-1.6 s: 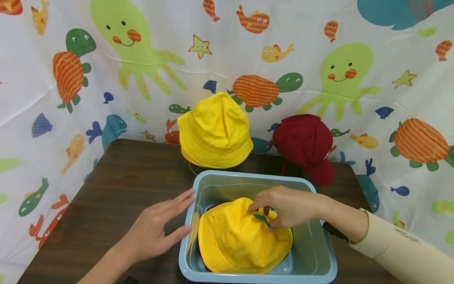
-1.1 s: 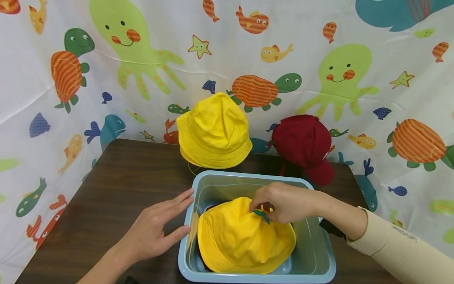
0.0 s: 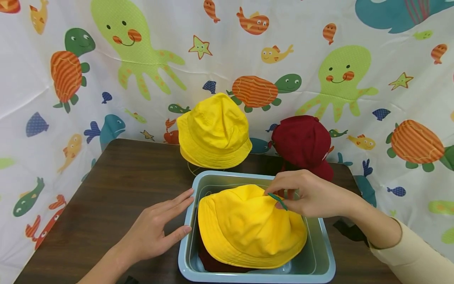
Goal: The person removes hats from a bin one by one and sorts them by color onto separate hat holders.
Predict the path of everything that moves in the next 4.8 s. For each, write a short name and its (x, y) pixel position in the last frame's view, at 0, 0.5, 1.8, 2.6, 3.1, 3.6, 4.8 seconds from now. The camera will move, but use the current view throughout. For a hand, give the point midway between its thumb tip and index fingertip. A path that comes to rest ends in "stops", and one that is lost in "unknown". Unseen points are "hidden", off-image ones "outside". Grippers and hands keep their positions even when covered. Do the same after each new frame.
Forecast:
yellow bucket hat with green sprout: (251, 226) (255, 220) (268, 175) (275, 137) (270, 116) (258, 104) (224, 110)
right hand: (258, 199) (260, 190) (285, 139) (288, 93) (283, 70) (272, 61) (230, 73)

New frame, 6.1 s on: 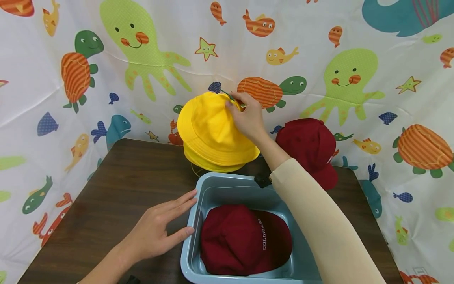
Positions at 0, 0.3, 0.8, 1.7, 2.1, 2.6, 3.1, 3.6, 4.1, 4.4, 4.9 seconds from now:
left hand: (183, 212) (183, 209) (170, 177) (159, 128) (161, 123) (167, 124) (169, 128) (171, 132) (172, 137) (171, 137) (166, 131)
right hand: (213, 100) (224, 98) (241, 101) (242, 117) (247, 118) (243, 130) (243, 137) (241, 139) (240, 142) (241, 141) (246, 131)

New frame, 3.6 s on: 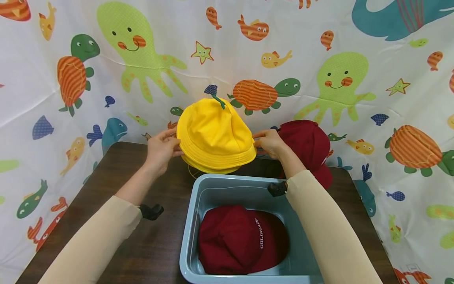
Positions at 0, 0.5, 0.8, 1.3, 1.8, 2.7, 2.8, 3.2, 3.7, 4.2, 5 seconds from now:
left hand: (167, 135) (168, 139) (168, 139) (162, 133) (163, 135) (170, 161) (172, 165) (179, 180) (185, 196) (185, 203) (185, 205)
right hand: (238, 140) (237, 143) (237, 142) (243, 132) (250, 128) (247, 152) (246, 158) (239, 180) (230, 198) (224, 208) (216, 226)

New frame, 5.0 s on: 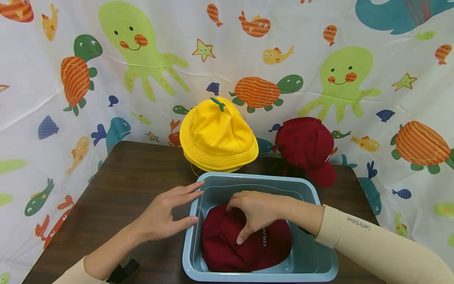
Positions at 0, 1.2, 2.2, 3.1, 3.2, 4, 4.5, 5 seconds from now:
dark red baseball cap with white lettering: (245, 240) (246, 241) (246, 238) (248, 236) (248, 235) (251, 225) (258, 209) (267, 184)
right hand: (219, 224) (221, 232) (228, 224) (235, 223) (236, 221) (248, 209) (262, 192) (283, 169)

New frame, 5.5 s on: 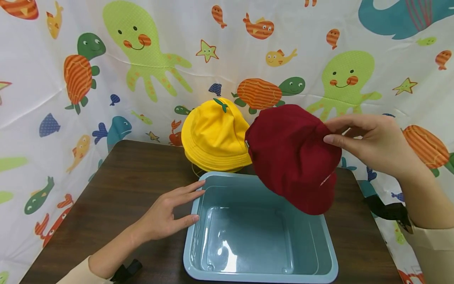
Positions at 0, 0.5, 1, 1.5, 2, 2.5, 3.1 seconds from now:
dark red baseball cap with white lettering: (294, 157) (316, 136) (323, 134) (322, 135) (314, 142) (312, 145) (310, 148)
right hand: (310, 136) (329, 114) (332, 107) (326, 110) (315, 117) (310, 121) (308, 126)

